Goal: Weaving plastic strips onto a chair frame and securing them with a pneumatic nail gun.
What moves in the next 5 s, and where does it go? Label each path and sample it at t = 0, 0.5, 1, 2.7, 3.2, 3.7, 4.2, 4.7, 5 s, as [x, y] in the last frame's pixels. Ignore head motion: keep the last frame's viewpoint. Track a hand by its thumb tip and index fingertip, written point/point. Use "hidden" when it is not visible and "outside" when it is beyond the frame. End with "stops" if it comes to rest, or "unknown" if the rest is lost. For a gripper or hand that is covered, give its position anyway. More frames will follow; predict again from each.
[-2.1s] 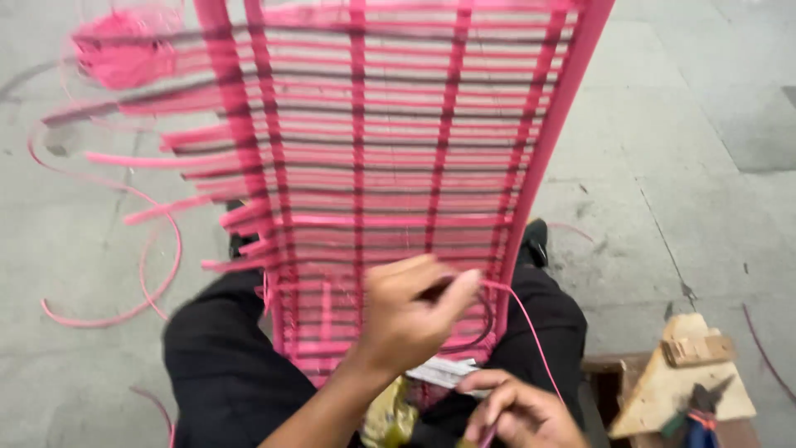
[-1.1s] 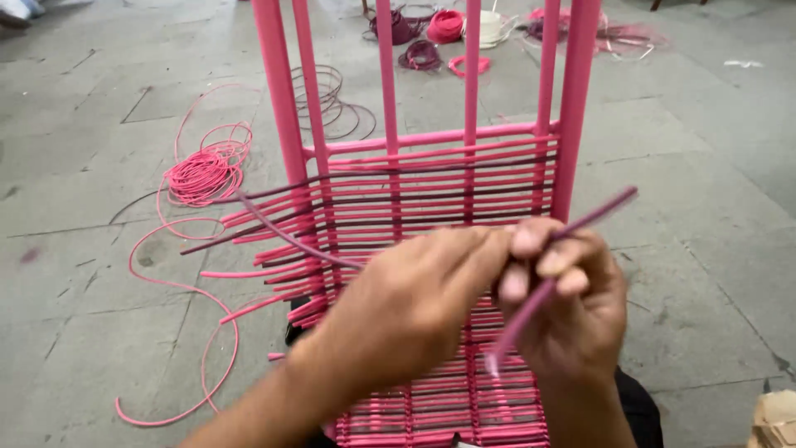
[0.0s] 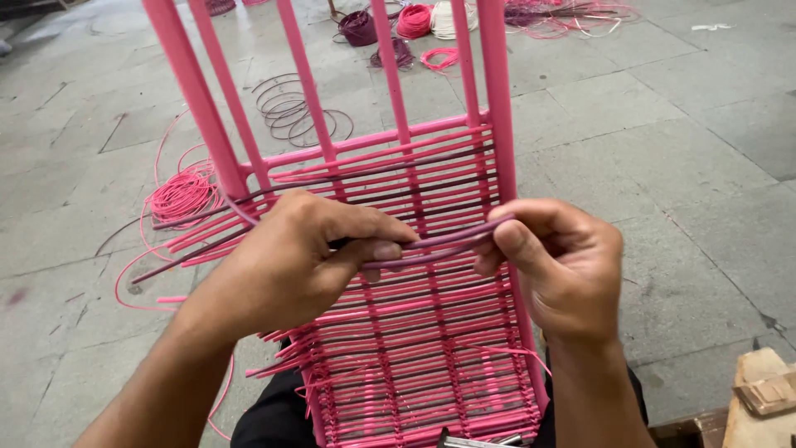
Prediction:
yellow pneumatic nail gun: [473, 442] hidden hidden hidden [460, 417] [576, 278] [578, 286] [588, 247] [583, 247]
long purple plastic strip: [417, 244] [380, 218] [329, 170] [335, 109] [331, 115] [328, 120] [341, 141] [332, 148] [334, 154]
short purple strip piece: [429, 256] [581, 241] [470, 162] hidden hidden hidden hidden hidden hidden
left hand: [383, 254]/[414, 235] [480, 253]/[501, 239] [448, 165]/[461, 161] [438, 126]/[435, 144] [443, 138]/[439, 140] [462, 125]/[444, 133] [431, 127]/[439, 131] [433, 137]/[431, 135] [440, 128]/[433, 132]
right hand: [509, 228]/[496, 219] [669, 228]/[647, 233] [500, 152]/[488, 144] unknown

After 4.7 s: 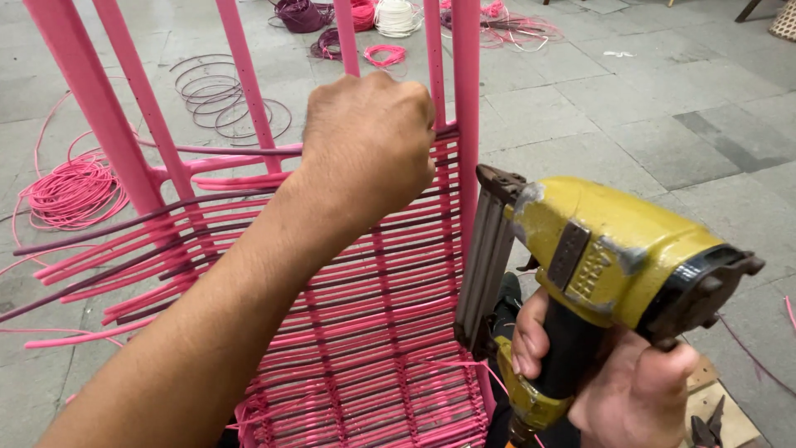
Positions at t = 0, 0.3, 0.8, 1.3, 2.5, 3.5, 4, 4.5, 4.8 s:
yellow pneumatic nail gun: [585, 280] [582, 280] [560, 252] [536, 230] [533, 228] [497, 327] hidden hidden hidden
long purple plastic strip: [286, 151] [289, 158] [287, 158] [270, 157] [269, 159] [284, 150] [243, 155] [219, 165] [209, 164]
left hand: [404, 145]/[401, 142] [411, 135]/[403, 139] [402, 135]/[404, 134] [402, 137]/[398, 133] [405, 132]/[402, 127] [396, 131]/[396, 128] [422, 143]/[408, 122] [435, 164]/[418, 117] [438, 157]/[426, 104]
right hand: [690, 350]/[555, 267] [686, 359]/[548, 262] [653, 319]/[524, 255] [633, 269]/[503, 231] [621, 275]/[503, 228] [525, 410]/[479, 329] unknown

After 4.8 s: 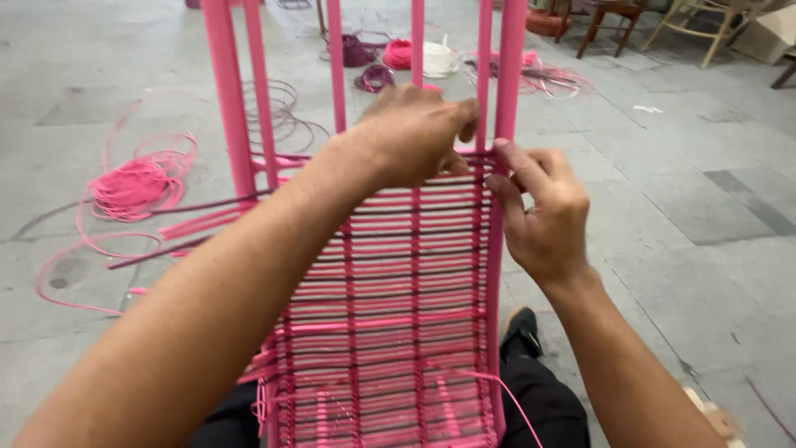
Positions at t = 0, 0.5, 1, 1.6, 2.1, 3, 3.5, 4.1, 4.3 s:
long purple plastic strip: [298, 158] [448, 161] [346, 129] stops
short purple strip piece: hidden hidden hidden [396, 171] [400, 169] [414, 191] [407, 173] stops
left hand: [465, 174]/[459, 131] [443, 150]/[452, 133] [378, 137]/[383, 130] [372, 185]/[378, 166] [387, 166]/[384, 159] [396, 151]/[385, 164] [390, 164]/[394, 159] stops
right hand: [497, 183]/[502, 152] [486, 159]/[494, 158] [468, 195]/[474, 190] [419, 170]/[419, 160] [412, 158]/[417, 156] [442, 179]/[450, 179] [420, 172]/[428, 173] [415, 170]/[426, 172] [415, 163]/[433, 157]

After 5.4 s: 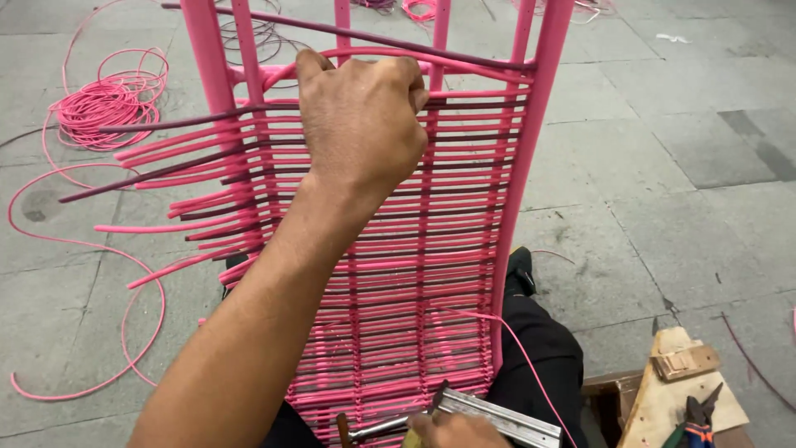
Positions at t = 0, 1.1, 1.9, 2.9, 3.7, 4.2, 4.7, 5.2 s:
yellow pneumatic nail gun: [479, 421] [476, 417] [448, 365] [463, 181] [462, 186] [431, 355] hidden hidden
left hand: [413, 85]/[412, 100] [394, 93]/[401, 112] [382, 99]/[397, 112] [378, 92]/[390, 105] [391, 89]/[397, 101] [390, 91]/[395, 92] [421, 97]/[408, 108] [416, 94]/[424, 102]
right hand: [444, 347]/[423, 307] [415, 441]/[413, 403] [457, 370]/[461, 358] [533, 239]/[481, 177] [518, 246]/[465, 196] [448, 388]/[456, 333] unknown

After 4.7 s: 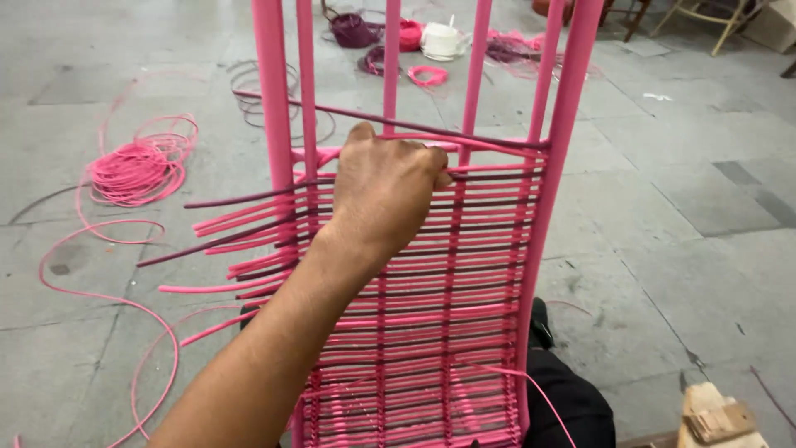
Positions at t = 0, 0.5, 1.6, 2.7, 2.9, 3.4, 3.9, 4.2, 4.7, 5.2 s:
short purple strip piece: [458, 177] [460, 175] [465, 159] hidden hidden [472, 153] [464, 155] [468, 153] stops
left hand: [443, 172]/[431, 180] [439, 169]/[445, 175] [438, 159]/[456, 139] [456, 144]/[446, 153] [446, 139]/[445, 154] [453, 145]/[447, 159] [440, 148]/[429, 159] [443, 152]/[441, 160] [431, 158]/[458, 149] [438, 149]/[459, 146]

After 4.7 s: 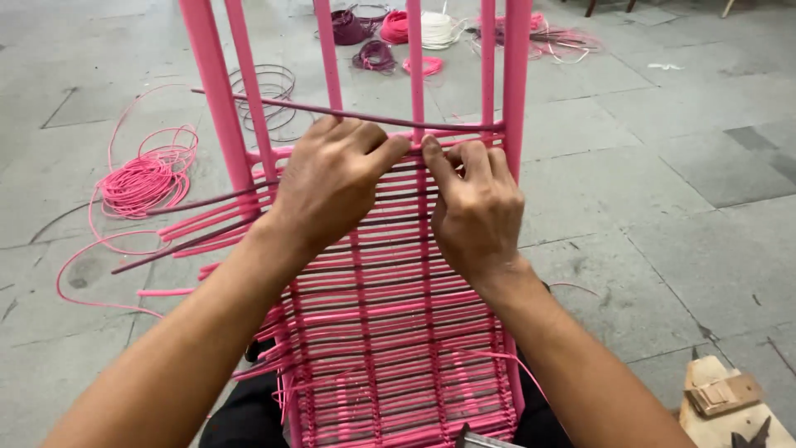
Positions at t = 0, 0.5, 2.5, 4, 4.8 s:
yellow pneumatic nail gun: [483, 439] [483, 439] [457, 394] [437, 229] [438, 224]
short purple strip piece: [415, 152] [418, 146] [396, 155] hidden hidden
left hand: [375, 152]/[401, 142] [382, 143]/[402, 139] [362, 145]/[379, 144] [370, 150]/[376, 151] [371, 140]/[381, 135]
right hand: [448, 166]/[426, 136] [447, 168]/[423, 126] [474, 410]/[481, 419] [443, 253]/[465, 188] [466, 273]/[434, 231]

